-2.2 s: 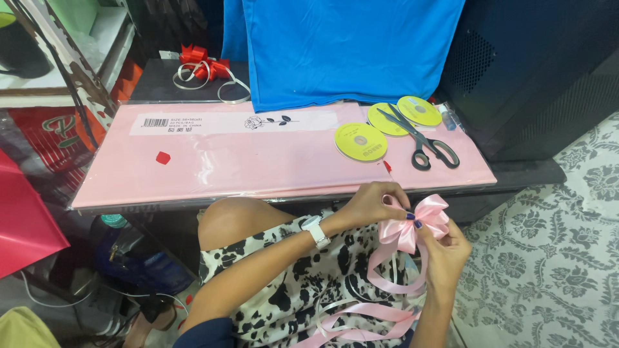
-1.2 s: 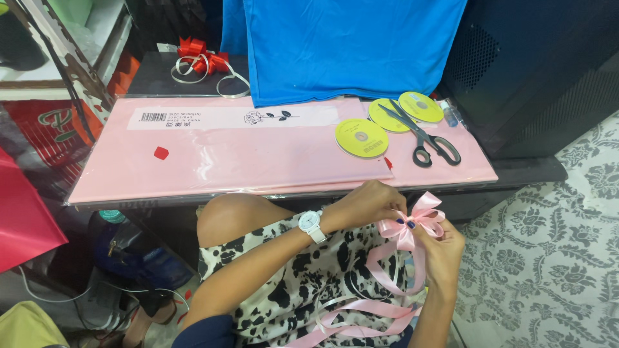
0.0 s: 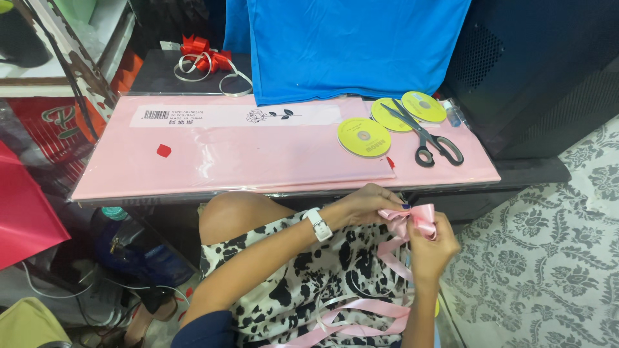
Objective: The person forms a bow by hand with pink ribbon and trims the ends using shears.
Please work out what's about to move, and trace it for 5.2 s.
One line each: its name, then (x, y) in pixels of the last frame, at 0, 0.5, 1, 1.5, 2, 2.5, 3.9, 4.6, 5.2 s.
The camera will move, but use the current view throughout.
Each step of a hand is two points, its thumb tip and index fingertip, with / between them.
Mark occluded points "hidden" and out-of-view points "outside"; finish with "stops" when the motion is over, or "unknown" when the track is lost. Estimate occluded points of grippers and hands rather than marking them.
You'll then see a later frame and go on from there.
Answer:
pink satin ribbon bow: (410, 218) (405, 222) (408, 211) (410, 215) (417, 223) (408, 199) (354, 99) (401, 217) (400, 226)
left hand: (405, 211)/(405, 212) (409, 226)/(408, 219) (413, 213)/(397, 210) (419, 216)/(418, 209) (422, 225)/(405, 223) (406, 199)/(388, 200) (353, 95)/(362, 99) (410, 207)/(410, 217) (412, 205)/(399, 218)
right hand: (413, 217)/(418, 221) (405, 223)/(417, 212) (430, 217)/(430, 215) (423, 216)/(427, 214) (439, 217)/(439, 225) (426, 222)/(434, 212) (423, 246)/(418, 245) (426, 228)/(420, 222) (408, 241)/(416, 254)

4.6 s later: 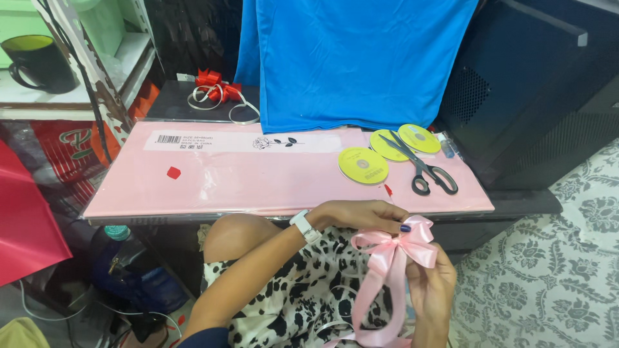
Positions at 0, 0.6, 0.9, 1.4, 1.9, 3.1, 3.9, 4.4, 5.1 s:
pink satin ribbon bow: (399, 242) (398, 250) (405, 261) (395, 257) (382, 246) (385, 180) (336, 134) (341, 143) (334, 136)
left hand: (406, 231)/(407, 241) (409, 229)/(397, 242) (399, 251)/(387, 254) (406, 185)/(403, 199) (399, 179)/(385, 185) (381, 179)/(384, 183) (336, 128)/(339, 132) (342, 135)/(328, 150) (333, 130)/(320, 142)
right hand: (423, 253)/(417, 248) (406, 266)/(413, 279) (419, 271)/(414, 262) (391, 273)/(386, 268) (385, 260)/(384, 257) (410, 253)/(406, 245) (419, 257)/(416, 249) (432, 247)/(435, 251) (427, 254)/(430, 254)

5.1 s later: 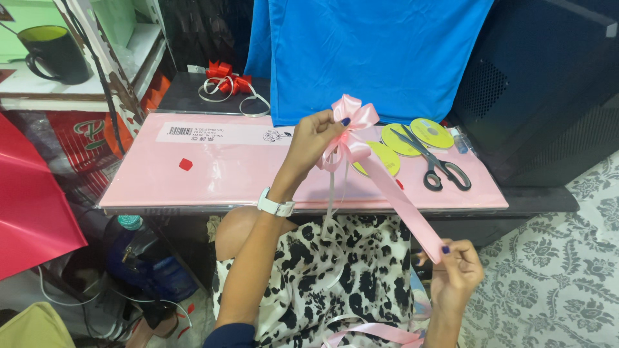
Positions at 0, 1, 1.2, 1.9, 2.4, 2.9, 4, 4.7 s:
pink satin ribbon bow: (347, 129) (345, 124) (347, 128) (353, 289) (348, 302) (415, 328) (412, 327) (393, 331)
left hand: (347, 123)/(333, 135) (344, 116)/(334, 130) (347, 120)/(336, 133) (345, 277)/(338, 283) (411, 313)/(401, 296) (434, 307)/(412, 298) (419, 294)/(414, 292) (408, 285)/(414, 275)
right hand: (440, 250)/(443, 251) (434, 252)/(442, 243) (452, 249)/(456, 248) (492, 309)/(491, 296) (442, 294)/(439, 289) (453, 292)/(456, 286) (440, 281)/(441, 280) (436, 276)/(441, 274)

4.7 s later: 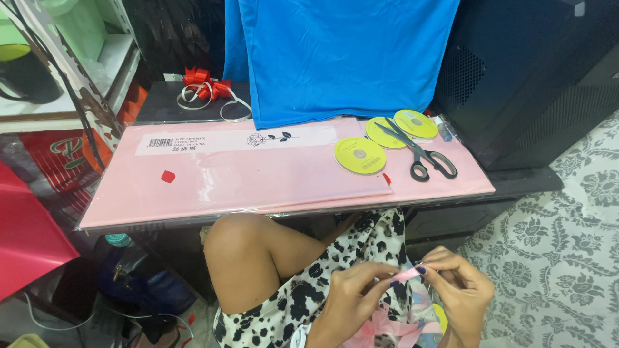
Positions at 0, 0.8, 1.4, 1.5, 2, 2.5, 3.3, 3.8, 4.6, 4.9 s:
pink satin ribbon bow: (380, 327) (342, 247) (339, 238) (333, 228) (324, 227) (328, 226) (337, 230) stops
black-handled shears: (418, 152) (418, 152) (418, 152) (412, 150) (415, 174) (397, 214) (371, 212) (366, 212) stops
left hand: (392, 280)/(397, 269) (392, 200)/(392, 197) (370, 178)/(371, 171) (362, 165)/(365, 161) (346, 145)/(344, 143) (363, 161)/(360, 160) (381, 186)/(380, 181) (378, 185)/(378, 179) stops
right hand: (419, 268)/(423, 266) (414, 191)/(420, 192) (413, 165)/(417, 156) (420, 168)/(430, 158) (422, 182)/(430, 186) (378, 241)/(370, 222) (357, 240)/(355, 245) (354, 240)/(355, 251) (352, 242)/(355, 249) (350, 243)/(354, 252)

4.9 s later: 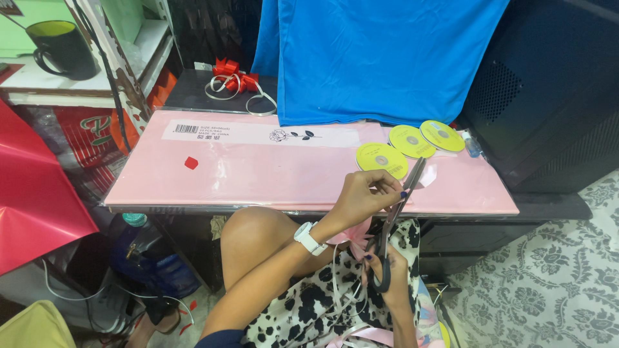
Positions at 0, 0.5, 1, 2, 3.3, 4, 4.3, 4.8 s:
pink satin ribbon bow: (354, 236) (354, 238) (355, 242) (352, 238) (395, 234) (400, 263) (403, 255) (397, 217)
black-handled shears: (389, 222) (392, 225) (395, 226) (459, 205) (451, 187) stops
left hand: (401, 195)/(402, 191) (401, 199)/(404, 196) (403, 206)/(408, 204) (398, 187)/(399, 183) (349, 173)/(353, 177) (400, 260)/(406, 250) (401, 254)/(402, 249) (394, 215)/(398, 213)
right hand: (366, 251)/(368, 261) (373, 256)/(366, 256) (378, 255)/(368, 258) (433, 233)/(441, 225) (396, 248)/(402, 226) (405, 271)/(405, 267) (403, 261)/(430, 233) (398, 246)/(389, 252)

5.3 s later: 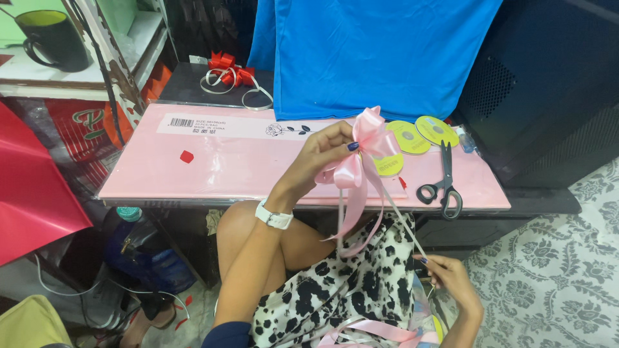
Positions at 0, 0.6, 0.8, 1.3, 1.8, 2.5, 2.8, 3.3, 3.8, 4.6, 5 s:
pink satin ribbon bow: (360, 150) (390, 230) (389, 229) (388, 227) (388, 246) (389, 199) (382, 180) (387, 215) (380, 221) (427, 229) (408, 225)
left hand: (357, 147)/(360, 146) (390, 227)/(386, 224) (388, 225)/(383, 223) (390, 225)/(385, 223) (389, 247)/(393, 241) (386, 196)/(391, 198) (389, 177)/(381, 181) (388, 214)/(387, 213) (380, 220)/(375, 213) (415, 251)/(425, 228) (413, 228)/(422, 218)
right hand: (426, 262)/(415, 253) (379, 251)/(384, 228) (382, 254)/(386, 262) (387, 247)/(390, 228) (403, 248)/(390, 222) (381, 252)/(376, 243) (374, 271)/(373, 275) (386, 246)/(395, 218) (374, 245)/(388, 213) (439, 240)/(462, 243) (410, 238)/(455, 233)

